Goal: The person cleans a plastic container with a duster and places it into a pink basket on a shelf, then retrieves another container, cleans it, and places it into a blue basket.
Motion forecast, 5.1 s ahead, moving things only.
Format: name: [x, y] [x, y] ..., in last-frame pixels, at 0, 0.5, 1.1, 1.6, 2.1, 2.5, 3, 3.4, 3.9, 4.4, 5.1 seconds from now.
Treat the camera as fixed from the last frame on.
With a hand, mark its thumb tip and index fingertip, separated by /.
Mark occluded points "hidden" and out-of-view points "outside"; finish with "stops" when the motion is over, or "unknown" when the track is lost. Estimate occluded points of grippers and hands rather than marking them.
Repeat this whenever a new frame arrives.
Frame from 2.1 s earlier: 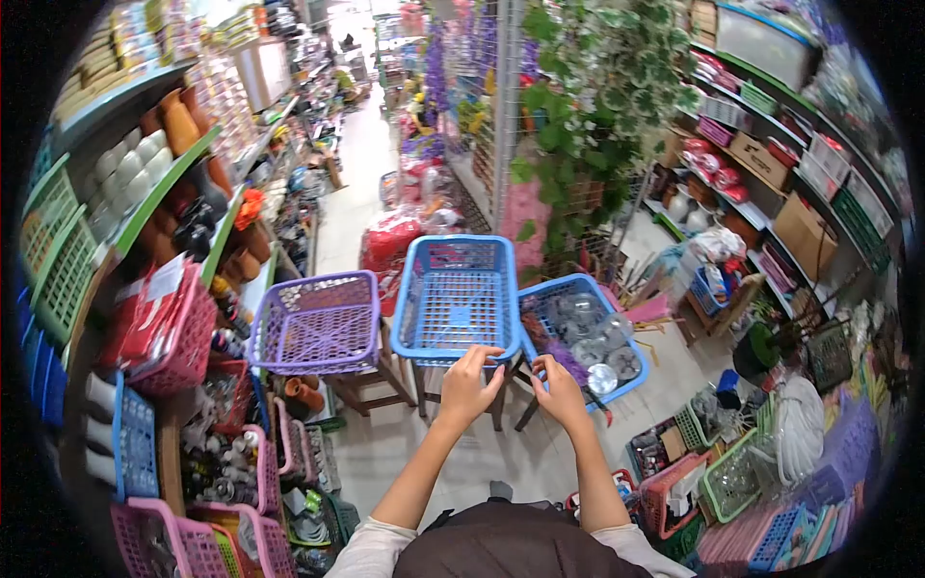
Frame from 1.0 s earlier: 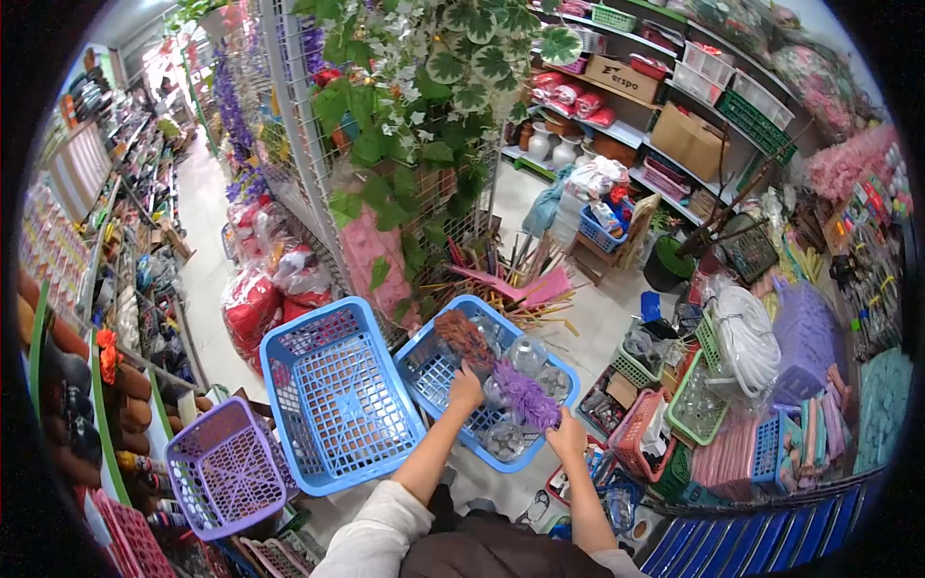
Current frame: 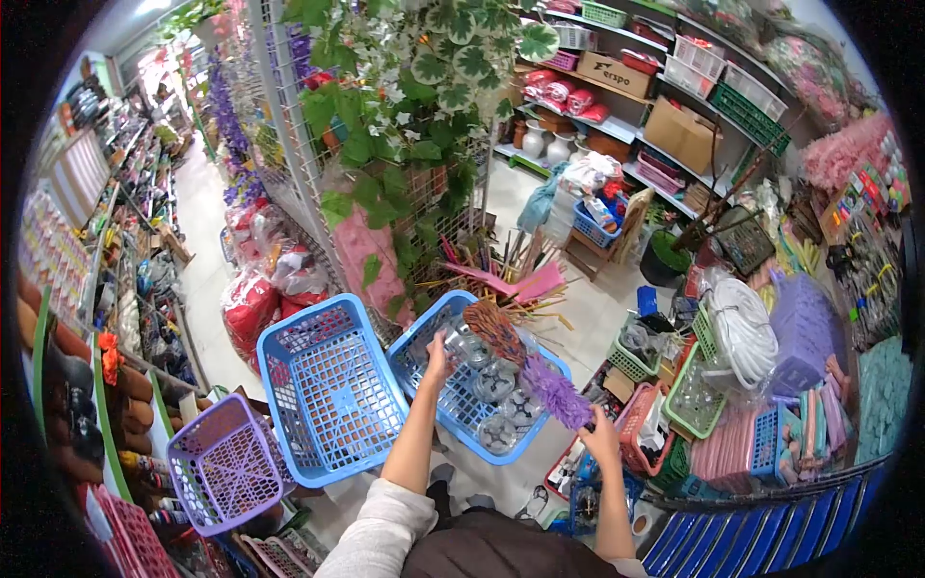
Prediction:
purple and brown duster: [529, 366] [549, 390] [553, 422] [574, 406] [550, 419] [541, 420] [528, 425] [545, 384] [537, 385] [526, 403] [506, 417]
round clear plastic container: [462, 342] [440, 364] [449, 386] [446, 399] [448, 408] [442, 410] [437, 405] [435, 426] [438, 425] [426, 419] [423, 414]
left hand: [441, 329]/[445, 337] [411, 356]/[443, 340] [424, 379]/[464, 362] [411, 390]/[452, 368] [415, 398]/[461, 372] [475, 421]/[400, 381] [456, 417]/[396, 400] [469, 436]/[378, 405] [469, 437]/[394, 400] [407, 424]/[419, 383] [400, 443]/[423, 394]
right hand: [578, 426]/[591, 407] [641, 431]/[636, 415] [656, 454]/[651, 438] [673, 439]/[674, 422] [656, 445]/[656, 428] [652, 446]/[650, 429] [640, 449]/[640, 431] [638, 440]/[640, 422] [633, 441]/[635, 423] [617, 451]/[617, 436] [604, 453]/[602, 444]

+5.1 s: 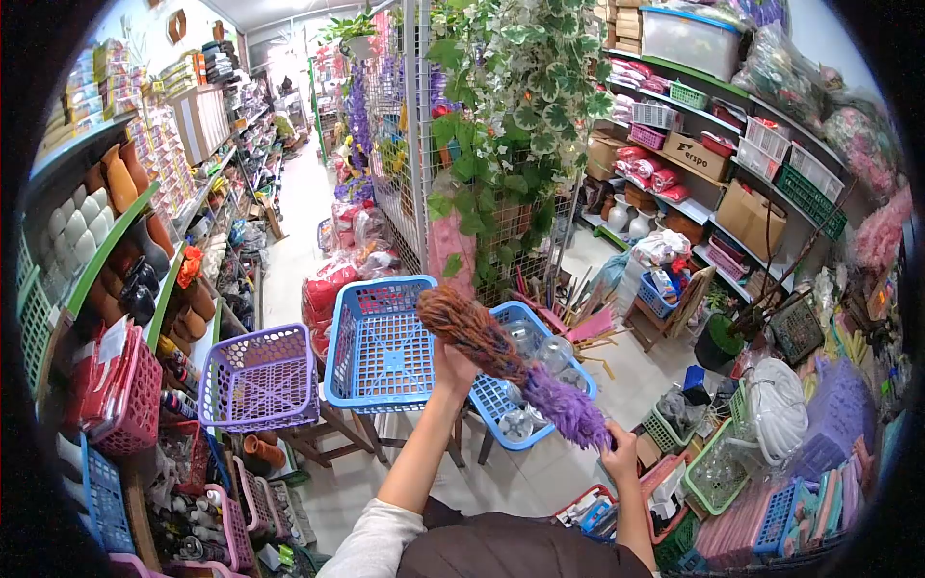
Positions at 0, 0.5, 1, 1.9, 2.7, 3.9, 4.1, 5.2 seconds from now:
purple and brown duster: [526, 376] [534, 367] [536, 370] [548, 366] [554, 370] [532, 379] [527, 366] [504, 375]
round clear plastic container: [462, 336] [461, 334] [458, 338] [471, 333] [481, 339] [462, 352] [474, 360] [503, 388]
left hand: [439, 328]/[469, 309] [431, 326]/[464, 311] [426, 328]/[461, 309] [452, 321]/[472, 309] [458, 328]/[478, 321] [451, 330]/[468, 322] [459, 340]/[475, 338] [490, 375]/[493, 366]
right hand: [604, 436]/[604, 425] [596, 439]/[598, 423] [601, 437]/[602, 422] [611, 435]/[614, 422] [614, 440]/[617, 424] [605, 433]/[604, 420] [591, 426]/[591, 411] [530, 397]/[532, 391]

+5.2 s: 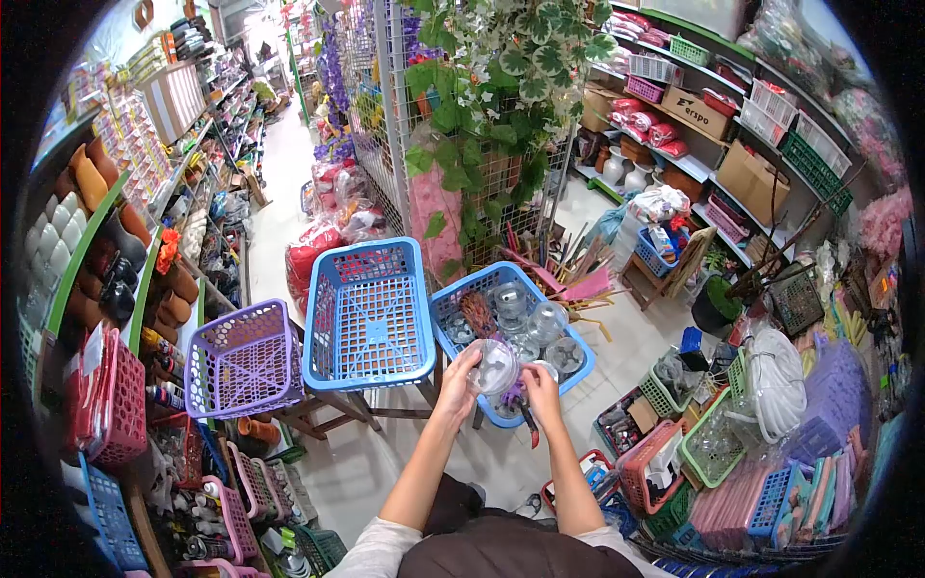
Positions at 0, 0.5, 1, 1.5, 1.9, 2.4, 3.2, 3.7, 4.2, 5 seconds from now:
round clear plastic container: [491, 367] [426, 362] [181, 468] hidden hidden hidden hidden hidden hidden hidden
left hand: [476, 353]/[480, 342] [394, 366]/[395, 342] [180, 504]/[159, 468] unknown
right hand: [522, 374]/[525, 366] [429, 404]/[450, 345] [201, 506]/[174, 434] unknown

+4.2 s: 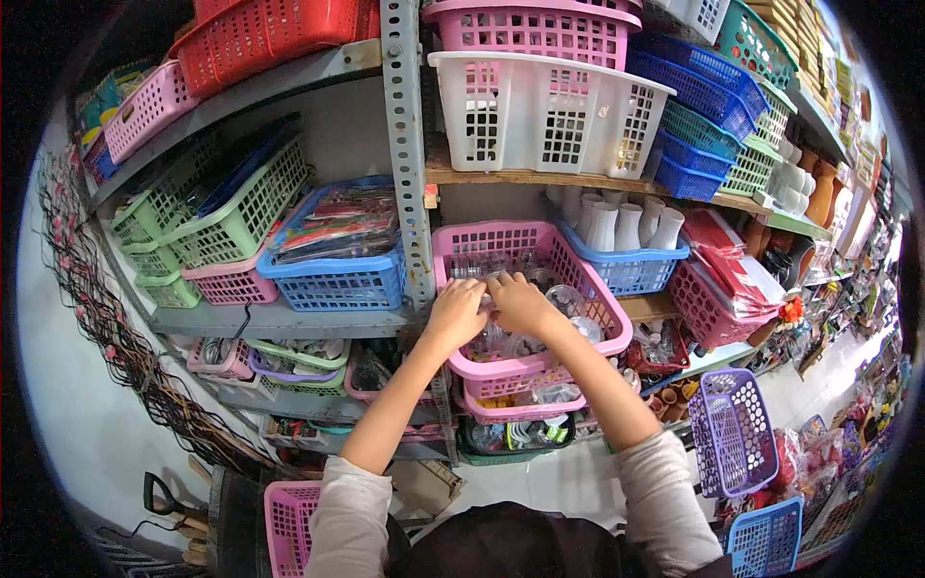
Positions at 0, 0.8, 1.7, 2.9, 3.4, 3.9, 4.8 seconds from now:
left hand: [484, 310]/[481, 289] [695, 391]/[706, 374] unknown
right hand: [497, 315]/[488, 284] [693, 394]/[711, 365] unknown

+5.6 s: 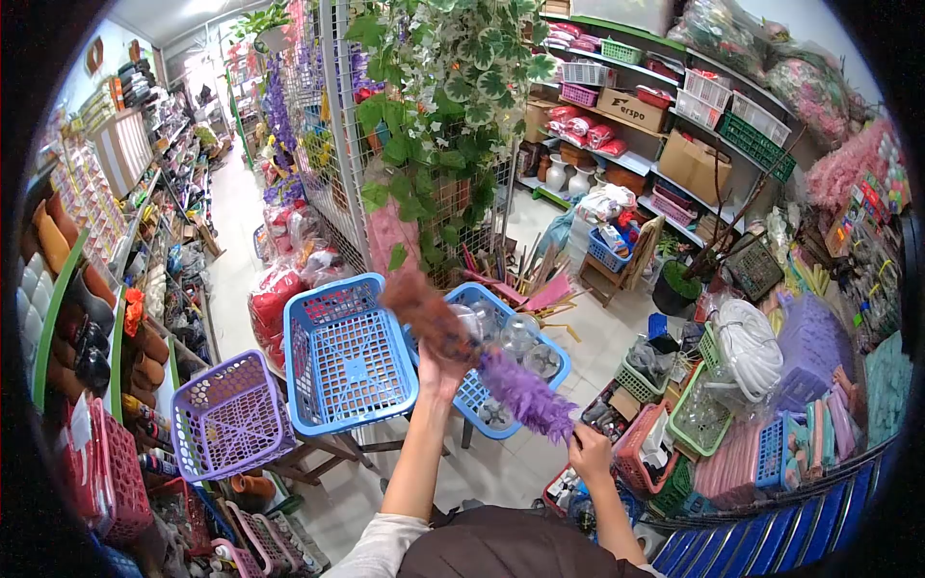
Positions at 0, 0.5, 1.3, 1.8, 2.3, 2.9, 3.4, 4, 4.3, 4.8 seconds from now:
purple and brown duster: [484, 361] [497, 348] [511, 335] [503, 363] [517, 343] [520, 334] [519, 335] [505, 349] [506, 343] [501, 357]
round clear plastic container: [457, 332] [456, 337] [455, 337] [443, 340] [452, 347] [481, 358] [470, 338] [445, 329] [439, 330] [438, 336]
left hand: [425, 329]/[449, 315] [431, 326]/[458, 314] [442, 339]/[444, 318] [465, 344]/[446, 326] [444, 341]/[442, 315] [465, 341]/[474, 331] [442, 334]/[462, 321] [434, 331]/[448, 314] [425, 322]/[446, 308] [425, 327]/[439, 313]
right hand: [573, 435]/[572, 423] [580, 434]/[580, 422] [576, 433]/[576, 422] [595, 431]/[594, 420] [598, 424]/[598, 412] [584, 421]/[584, 412] [585, 425]/[584, 416] [578, 425]/[578, 417] stops

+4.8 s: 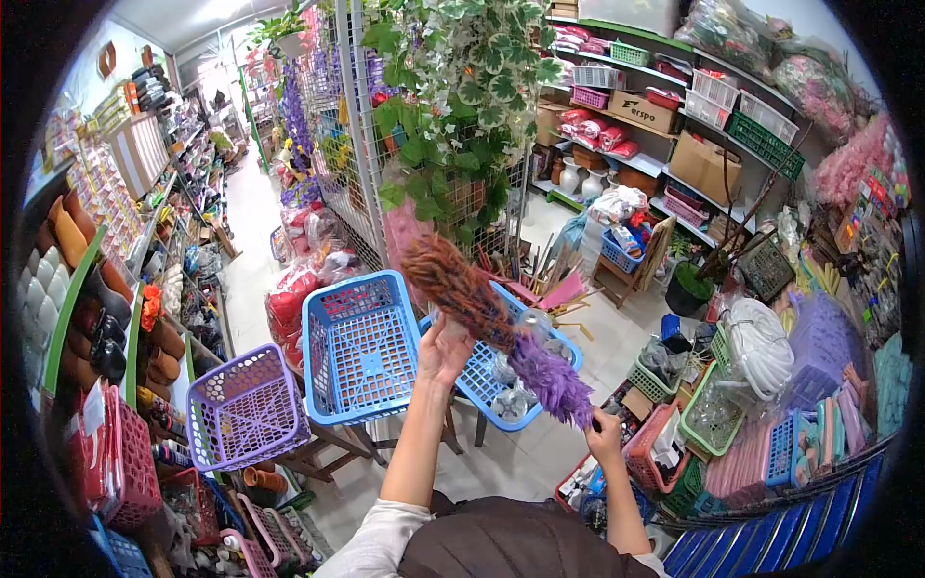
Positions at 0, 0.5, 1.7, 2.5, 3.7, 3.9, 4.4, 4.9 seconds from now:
purple and brown duster: [513, 345] [517, 345] [514, 323] [512, 333] [533, 329] [538, 343] [491, 361] [496, 378]
round clear plastic container: [452, 324] [458, 322] [472, 308] [454, 312] [445, 319] [434, 310] [451, 345] [470, 361]
left hand: [441, 314]/[454, 302] [439, 310]/[454, 300] [452, 316]/[469, 305] [451, 319]/[444, 304] [437, 331]/[443, 328] [423, 329]/[426, 327] [436, 364]/[438, 359] [451, 379]/[457, 371]
right hand: [584, 419]/[584, 410] [585, 421]/[584, 413] [577, 410]/[577, 399] [580, 411]/[580, 405] [643, 385]/[642, 373] [642, 392]/[642, 380] [544, 394]/[550, 393] [523, 400]/[529, 386]

